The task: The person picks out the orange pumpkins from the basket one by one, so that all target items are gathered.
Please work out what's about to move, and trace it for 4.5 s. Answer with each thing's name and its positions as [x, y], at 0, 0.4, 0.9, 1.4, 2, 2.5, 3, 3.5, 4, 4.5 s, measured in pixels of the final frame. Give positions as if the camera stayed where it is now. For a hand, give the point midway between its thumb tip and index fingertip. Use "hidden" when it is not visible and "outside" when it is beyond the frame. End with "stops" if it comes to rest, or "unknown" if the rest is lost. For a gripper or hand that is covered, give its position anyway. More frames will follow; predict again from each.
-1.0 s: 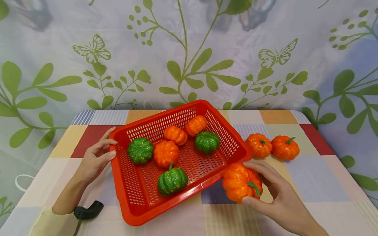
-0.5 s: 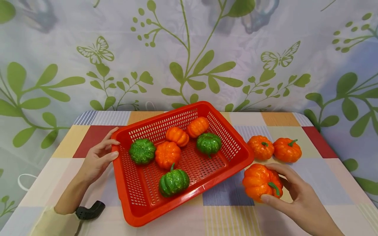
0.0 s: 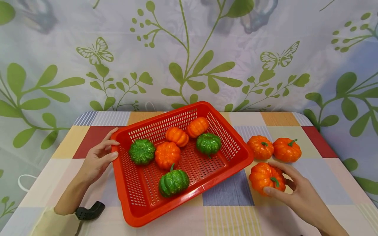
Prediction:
right hand: [269, 175] [274, 169] [273, 167] [272, 168] [274, 167] [278, 163] [274, 158] [244, 158] [209, 162] [181, 160]

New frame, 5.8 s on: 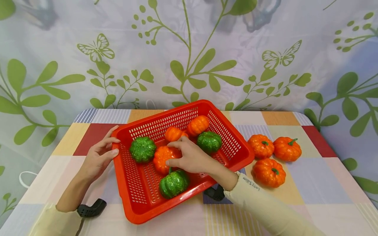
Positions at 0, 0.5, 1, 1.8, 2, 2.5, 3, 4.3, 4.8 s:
orange pumpkin: [166, 159] [166, 160] [165, 160] [167, 152] [168, 151] [167, 149] [174, 150] [194, 163] [200, 165]
right hand: [168, 155] [168, 154] [169, 153] [171, 147] [173, 147] [172, 146] [179, 151] [200, 152] [203, 166]

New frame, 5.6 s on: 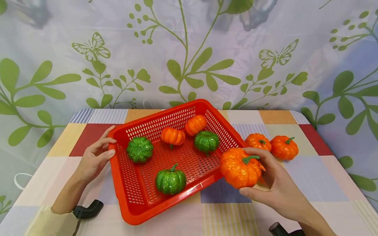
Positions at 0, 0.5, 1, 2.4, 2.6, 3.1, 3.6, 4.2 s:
orange pumpkin: [240, 168] [276, 171] [297, 171] [299, 172] [300, 173] [298, 174] [295, 172] [294, 171]
right hand: [245, 170] [281, 173] [300, 171] [302, 171] [302, 173] [301, 173] stops

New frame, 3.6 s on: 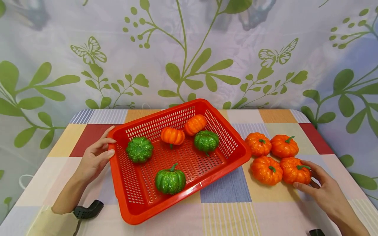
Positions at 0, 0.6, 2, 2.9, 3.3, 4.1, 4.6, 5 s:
right hand: [299, 171] [298, 170] [285, 163] [232, 158] [206, 151] [179, 137] [172, 139] [174, 142]

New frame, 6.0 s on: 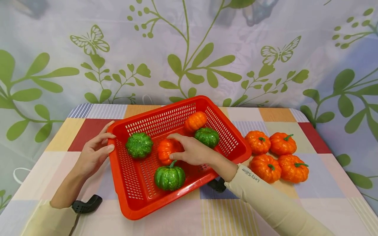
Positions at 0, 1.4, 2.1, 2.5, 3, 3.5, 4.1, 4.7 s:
orange pumpkin: [169, 151] [167, 147] [168, 146] [168, 146] [175, 150] [190, 154] [203, 161] [218, 175]
right hand: [170, 147] [170, 144] [172, 147] [173, 146] [179, 153] [195, 155] [208, 155] [222, 177]

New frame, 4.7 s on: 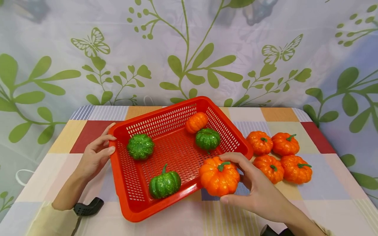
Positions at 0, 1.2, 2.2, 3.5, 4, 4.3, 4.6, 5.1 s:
orange pumpkin: [219, 176] [262, 198] [283, 205] [281, 202] stops
right hand: [223, 179] [268, 201] [287, 208] [287, 207] [288, 206] [288, 204] [288, 202] [274, 190]

